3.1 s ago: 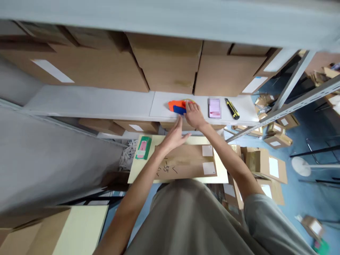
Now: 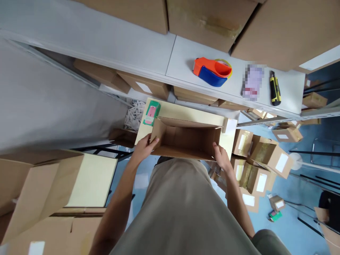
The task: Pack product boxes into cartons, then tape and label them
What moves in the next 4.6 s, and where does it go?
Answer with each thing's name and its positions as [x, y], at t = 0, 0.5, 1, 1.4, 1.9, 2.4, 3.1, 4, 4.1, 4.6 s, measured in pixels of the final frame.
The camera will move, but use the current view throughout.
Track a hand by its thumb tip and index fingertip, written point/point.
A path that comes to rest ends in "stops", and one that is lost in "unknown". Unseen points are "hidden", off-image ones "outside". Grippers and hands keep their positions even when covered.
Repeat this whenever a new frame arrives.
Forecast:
brown cardboard carton: [186, 140] [149, 168] [39, 234] [26, 232] [31, 227] [25, 228] [15, 233] [26, 228] stops
bunch of white paper strips: hidden hidden hidden hidden hidden [37, 201] [66, 200] [63, 196] stops
right hand: [215, 141]/[216, 153] [175, 151]/[179, 158] [47, 199]/[77, 186] [17, 203]/[48, 182] [35, 206]/[11, 211] [9, 216]/[19, 207] [33, 213]/[33, 206] unknown

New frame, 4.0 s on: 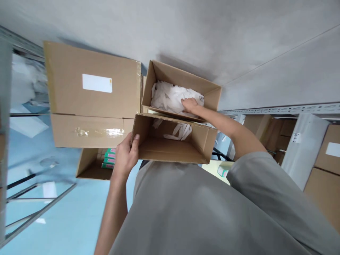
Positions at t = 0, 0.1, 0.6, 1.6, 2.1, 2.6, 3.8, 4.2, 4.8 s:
brown cardboard carton: [174, 139] [175, 139] [175, 137] [171, 149] [216, 208] [234, 232] [236, 227] stops
green and pink product box: [224, 171] [224, 171] [224, 171] [224, 171] [224, 171] [224, 171] [257, 201] [238, 239] [235, 230]
bunch of white paper strips: [180, 132] [180, 132] [180, 132] [180, 144] [220, 210] [238, 237] [245, 241] stops
left hand: [138, 136]/[138, 142] [139, 136]/[139, 142] [139, 135]/[142, 138] [138, 146]/[135, 150] [216, 199]/[205, 193] [245, 215]/[236, 203] [260, 221]/[270, 210] [245, 236]/[254, 244] [237, 225]/[249, 231]

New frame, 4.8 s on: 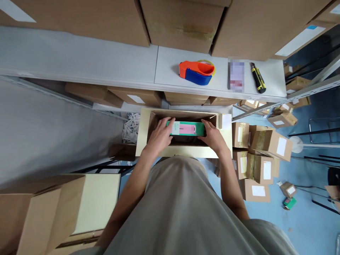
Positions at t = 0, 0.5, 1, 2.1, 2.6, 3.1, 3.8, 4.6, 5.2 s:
brown cardboard carton: [183, 130] [182, 131] [139, 161] outside outside outside outside outside outside
green and pink product box: [186, 128] [188, 135] [150, 163] [83, 217] stops
bunch of white paper strips: [182, 129] [182, 129] [136, 163] [54, 234] [54, 234] [54, 234] hidden hidden hidden
left hand: [169, 136]/[176, 118] [150, 134]/[149, 135] [95, 197]/[99, 195] outside outside outside outside outside outside
right hand: [197, 134]/[199, 119] [213, 134]/[213, 138] [175, 148]/[176, 150] outside unknown

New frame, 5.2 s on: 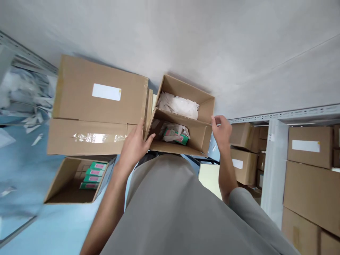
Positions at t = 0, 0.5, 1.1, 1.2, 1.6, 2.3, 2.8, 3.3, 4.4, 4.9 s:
brown cardboard carton: [179, 135] [176, 144] [222, 205] [226, 214] [232, 229] [230, 224] [229, 223] [229, 222] [226, 219] [226, 221]
green and pink product box: [176, 136] [179, 142] [215, 203] [219, 212] [228, 231] hidden hidden hidden hidden hidden
small bunch of white paper strips: [176, 132] [178, 139] [219, 202] [223, 212] [233, 233] hidden hidden hidden hidden hidden
left hand: [153, 134]/[144, 119] [152, 142]/[150, 142] [221, 187]/[219, 181] [227, 196]/[224, 189] [232, 226]/[234, 212] [235, 213]/[234, 211] [232, 205]/[231, 195] [234, 206]/[231, 196] [230, 200]/[231, 195] [274, 248]/[279, 246]
right hand: [212, 118]/[212, 121] [204, 158]/[199, 160] [225, 234]/[219, 228] [226, 245]/[220, 237] [221, 251]/[225, 245] [227, 245]/[226, 242] [239, 254]/[228, 252] [236, 249]/[229, 249] [226, 245]/[228, 247] [283, 249]/[287, 250]

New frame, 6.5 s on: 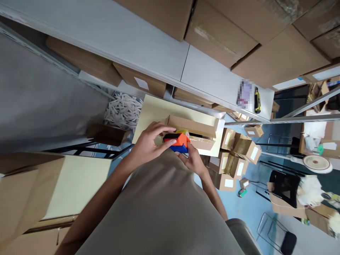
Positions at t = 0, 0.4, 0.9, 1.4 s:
orange and blue tape dispenser: [178, 142] [174, 147] [175, 152] [198, 141]
left hand: [175, 139]/[175, 131] [162, 141]/[166, 139] [160, 142]/[160, 143] [158, 129]/[157, 132]
right hand: [174, 153]/[177, 144] [172, 158]/[175, 150] [168, 161]/[175, 157] [190, 150]/[202, 151]

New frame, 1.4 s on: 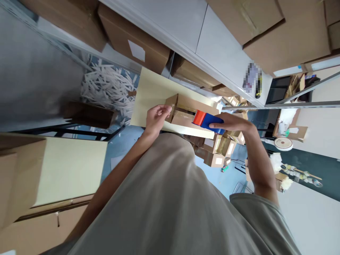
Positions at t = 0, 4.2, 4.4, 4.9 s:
brown cardboard carton: [190, 113] [183, 107] [187, 109] [187, 109]
orange and blue tape dispenser: [208, 122] [194, 129] [191, 134] [199, 147]
left hand: [173, 107]/[169, 110] [165, 120]/[162, 115] [191, 135]/[190, 128] [205, 156]/[204, 153]
right hand: [208, 128]/[214, 130] [195, 136]/[197, 131] [195, 143]/[196, 141] [201, 157]/[203, 151]

